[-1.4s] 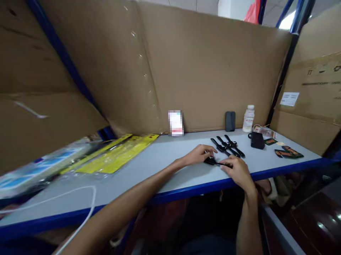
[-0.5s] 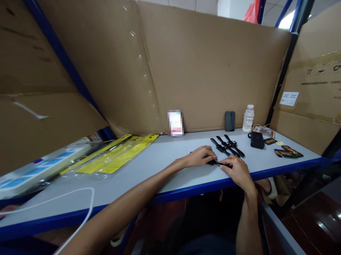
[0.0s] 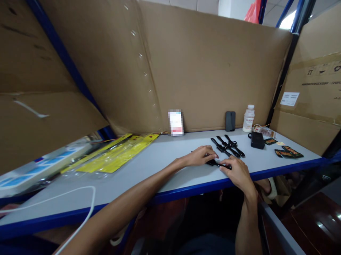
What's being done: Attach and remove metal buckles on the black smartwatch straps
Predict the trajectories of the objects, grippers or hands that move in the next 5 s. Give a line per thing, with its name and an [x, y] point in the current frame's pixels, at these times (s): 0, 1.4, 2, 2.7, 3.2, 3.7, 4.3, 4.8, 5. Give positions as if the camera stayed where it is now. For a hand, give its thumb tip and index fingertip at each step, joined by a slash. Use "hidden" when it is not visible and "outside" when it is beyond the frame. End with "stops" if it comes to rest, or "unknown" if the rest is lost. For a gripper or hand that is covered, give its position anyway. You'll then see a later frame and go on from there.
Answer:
left hand: [217, 156]/[218, 160] [208, 153]/[208, 158] [209, 157]/[214, 161] [213, 153]/[209, 159] [216, 154]/[215, 160] [211, 159]/[209, 158] [209, 158]/[210, 159] [206, 160]/[210, 157] [203, 163]/[207, 161]

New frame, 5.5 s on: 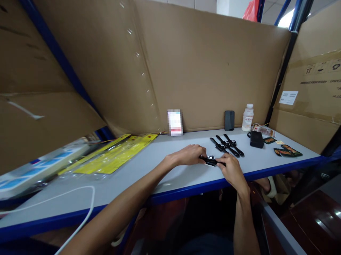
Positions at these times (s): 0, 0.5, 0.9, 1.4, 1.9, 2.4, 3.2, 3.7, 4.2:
black smartwatch: [211, 161] [211, 161] [211, 161] [211, 160] [211, 162] [212, 162] [211, 150] [212, 150] [214, 148]
left hand: [203, 162]/[206, 162] [203, 163]/[206, 162] [202, 162]/[205, 161] [204, 162]/[211, 159] [207, 159]/[209, 160] [209, 166]/[209, 162] [207, 154]/[209, 152] [212, 157]/[211, 153] [211, 157]/[213, 150]
right hand: [218, 163]/[212, 160] [218, 163]/[212, 160] [219, 162]/[211, 161] [219, 162]/[214, 156] [220, 163]/[212, 159] [220, 163]/[212, 159] [230, 147]/[226, 146] [240, 151]/[238, 149] [237, 149]/[238, 148]

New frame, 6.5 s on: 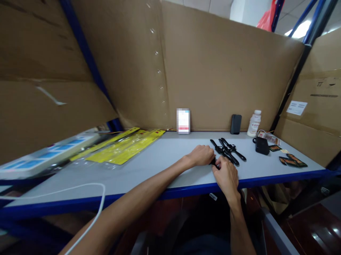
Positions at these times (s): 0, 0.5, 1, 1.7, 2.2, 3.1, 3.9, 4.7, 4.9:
left hand: [212, 155]/[208, 158] [212, 156]/[211, 160] [211, 156]/[210, 159] [210, 157]/[209, 158] [211, 154]/[211, 155] [213, 156]/[215, 156] [213, 156]/[216, 157] [214, 153]/[212, 155] [214, 152]/[211, 153]

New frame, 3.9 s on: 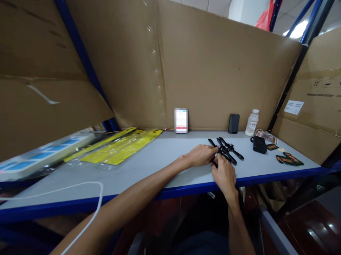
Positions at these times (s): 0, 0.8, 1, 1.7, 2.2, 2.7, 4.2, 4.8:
black smartwatch: [214, 160] [213, 160] [212, 158] [214, 158] [212, 156] [210, 155] stops
dark metal buckle: hidden hidden hidden hidden [209, 150] [201, 148] hidden [189, 147]
left hand: [211, 155]/[213, 156] [212, 153]/[210, 154] [212, 151]/[208, 152] [216, 157]/[211, 155] [213, 156]/[212, 151] [204, 148]/[200, 148] [196, 153]/[202, 150] [212, 161]/[211, 155]
right hand: [214, 163]/[213, 161] [213, 162]/[213, 160] [212, 163]/[213, 161] [214, 162]/[214, 160] [215, 163]/[216, 161] [215, 162]/[215, 161] [222, 157]/[219, 159] [238, 155]/[239, 152]

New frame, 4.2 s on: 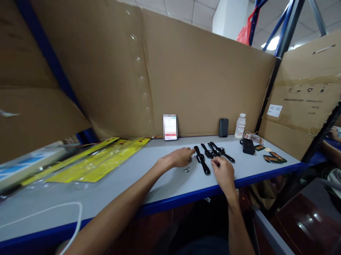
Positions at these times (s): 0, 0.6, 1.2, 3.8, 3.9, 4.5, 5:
black smartwatch: [201, 159] [199, 159] [194, 157] [201, 158] [201, 157] [183, 156] [180, 151]
black smartwatch: [209, 154] [209, 154] [209, 154] [209, 154] [209, 154] [207, 155] [201, 164]
left hand: [187, 159]/[194, 155] [204, 166]/[203, 160] [203, 162]/[200, 159] [208, 160]/[206, 154] [207, 159]/[206, 153] [183, 150]/[190, 149] [204, 161]/[197, 162]
right hand: [213, 162]/[210, 163] [229, 158]/[229, 155] [229, 158]/[229, 157] unknown

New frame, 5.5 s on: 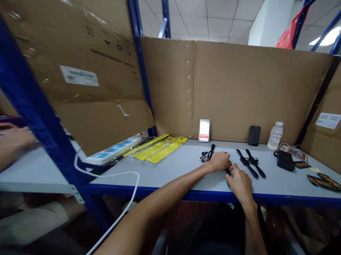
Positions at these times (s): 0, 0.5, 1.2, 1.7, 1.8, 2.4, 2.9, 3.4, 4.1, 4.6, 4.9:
black smartwatch: [210, 153] [210, 153] [208, 161] [211, 164] [212, 164] [221, 160] [244, 157] [267, 166] [257, 164] stops
black smartwatch: [228, 168] [235, 169] [234, 166] [230, 162] [230, 162] [231, 162] [231, 162] [230, 162] [232, 163] stops
left hand: [229, 162]/[226, 163] [234, 166]/[235, 168] [217, 148]/[215, 148] [215, 153]/[216, 147] [216, 152]/[216, 145] [221, 150]/[223, 151] [228, 144]/[231, 141] [231, 165]/[233, 160] [231, 163]/[234, 161] [229, 162]/[230, 163] [231, 163]/[236, 161]
right hand: [230, 174]/[230, 171] [233, 175]/[231, 176] [239, 178]/[237, 172] [236, 167]/[233, 167] [229, 169]/[226, 171] [218, 174]/[220, 163] [253, 164]/[249, 157] [270, 175]/[270, 170] [262, 169]/[260, 161] [234, 174]/[232, 170] [231, 173]/[230, 171]

